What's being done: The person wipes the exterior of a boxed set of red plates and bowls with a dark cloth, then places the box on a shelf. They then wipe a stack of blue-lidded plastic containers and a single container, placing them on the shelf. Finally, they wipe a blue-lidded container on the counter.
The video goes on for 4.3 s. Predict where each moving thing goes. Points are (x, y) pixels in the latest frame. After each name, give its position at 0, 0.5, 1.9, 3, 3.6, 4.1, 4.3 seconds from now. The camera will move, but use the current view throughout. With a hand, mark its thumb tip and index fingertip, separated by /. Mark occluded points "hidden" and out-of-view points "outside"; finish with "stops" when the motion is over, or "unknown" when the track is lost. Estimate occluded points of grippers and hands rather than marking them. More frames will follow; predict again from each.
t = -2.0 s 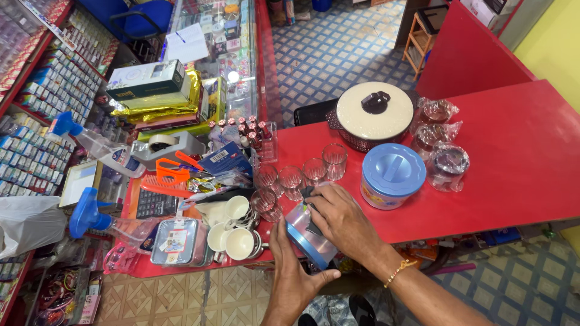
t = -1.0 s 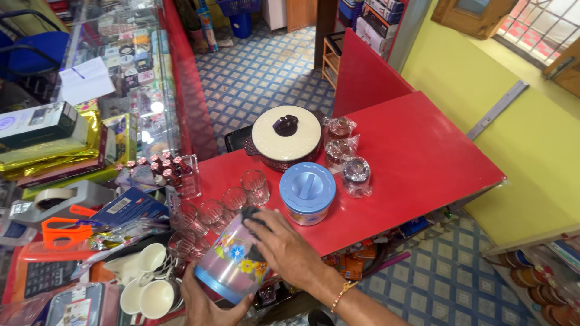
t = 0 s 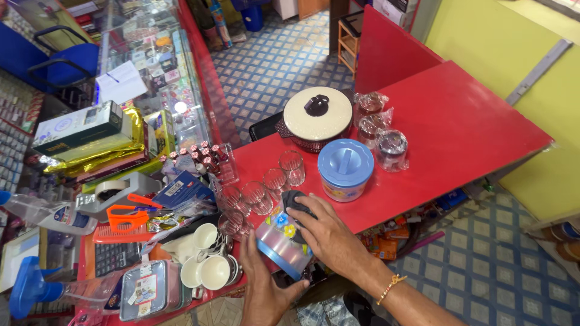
floral plastic container with blue lid: (288, 238) (285, 237) (296, 228) (278, 227) (276, 225) (284, 222) (281, 227)
dark cloth: (295, 203) (294, 204) (315, 204) (279, 217) (271, 193) (252, 220) (277, 212)
left hand: (306, 285)/(250, 230) (294, 276)/(252, 225) (298, 260)/(268, 232) (303, 246)/(249, 211) (309, 246)/(251, 212) (297, 243)/(252, 211) (311, 246)/(253, 212)
right hand: (302, 232)/(291, 210) (298, 237)/(290, 211) (320, 208)/(315, 189) (290, 244)/(281, 217) (279, 219)/(270, 199) (269, 245)/(259, 225) (285, 236)/(272, 218)

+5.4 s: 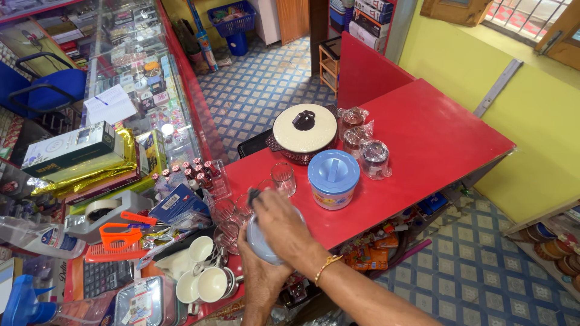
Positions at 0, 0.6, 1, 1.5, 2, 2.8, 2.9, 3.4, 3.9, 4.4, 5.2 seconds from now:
floral plastic container with blue lid: (272, 235) (277, 233) (291, 263) (291, 250) (292, 239) (276, 239) (276, 237) (268, 241) (272, 236) stops
dark cloth: (256, 197) (289, 211) (306, 214) (300, 211) (254, 233) (310, 219) (314, 228) (272, 212) (251, 221) (254, 219) (247, 227)
left hand: (300, 253)/(243, 223) (306, 253)/(247, 225) (309, 262)/(270, 219) (312, 244)/(299, 211) (288, 275)/(244, 239) (294, 262)/(279, 241) (299, 263)/(291, 240) (300, 260)/(229, 240) (298, 256)/(234, 236) (298, 256)/(234, 235) (300, 256)/(236, 231)
right hand: (266, 221)/(257, 205) (299, 228)/(289, 214) (316, 237)/(308, 214) (311, 240)/(303, 218) (277, 265)/(260, 241) (309, 223)/(304, 215) (309, 228)/(304, 222) (284, 248)/(277, 219) (266, 253)/(258, 228) (273, 237)/(259, 227) (278, 249)/(260, 230)

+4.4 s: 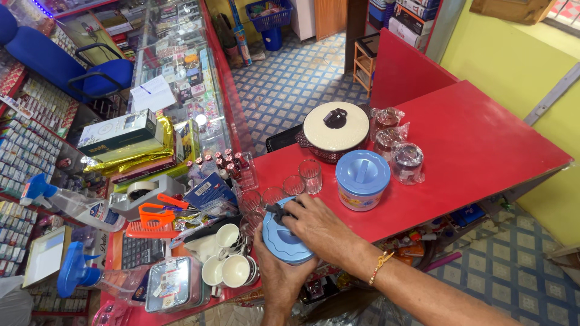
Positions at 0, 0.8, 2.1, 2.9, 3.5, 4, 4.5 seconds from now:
floral plastic container with blue lid: (292, 233) (295, 231) (294, 231) (295, 226) (305, 235) (311, 235) (316, 225)
dark cloth: (280, 213) (273, 220) (269, 200) (299, 217) (332, 217) (321, 200) (289, 212)
left hand: (320, 253)/(260, 226) (323, 253)/(262, 222) (321, 249)/(265, 225) (321, 246)/(268, 223) (323, 245)/(302, 195) (316, 266)/(288, 212) (321, 260)/(281, 219)
right hand: (297, 232)/(285, 220) (302, 244)/(286, 224) (295, 223)/(281, 198) (323, 239)/(307, 219) (345, 233)/(336, 216) (338, 230)/(327, 206) (310, 239)/(299, 216)

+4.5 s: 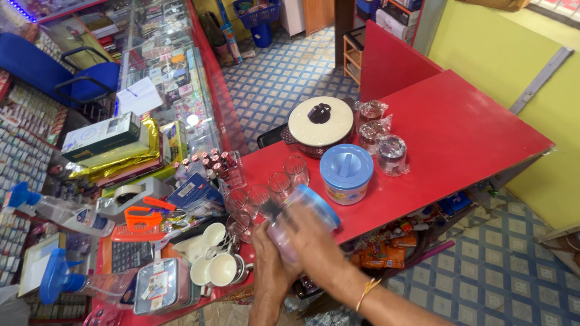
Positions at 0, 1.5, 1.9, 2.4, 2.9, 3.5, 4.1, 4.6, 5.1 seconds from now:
floral plastic container with blue lid: (301, 222) (299, 217) (293, 215) (292, 218) (293, 221) (298, 243) (305, 230) (303, 227) (292, 234)
dark cloth: (272, 210) (268, 225) (275, 217) (296, 219) (317, 203) (296, 212) (257, 219) (269, 208) (324, 205)
left hand: (306, 256)/(266, 217) (313, 256)/(272, 228) (298, 264)/(260, 242) (299, 255)/(280, 216) (314, 244)/(290, 233) (305, 260)/(263, 254) (302, 263)/(269, 243) (304, 261)/(277, 241) (304, 262)/(274, 240)
right hand: (293, 236)/(282, 214) (300, 244)/(287, 221) (302, 235)/(288, 213) (318, 238)/(305, 224) (323, 206)/(315, 191) (304, 232)/(295, 213) (271, 244)/(261, 227) (286, 235)/(275, 219) (329, 214)/(328, 204)

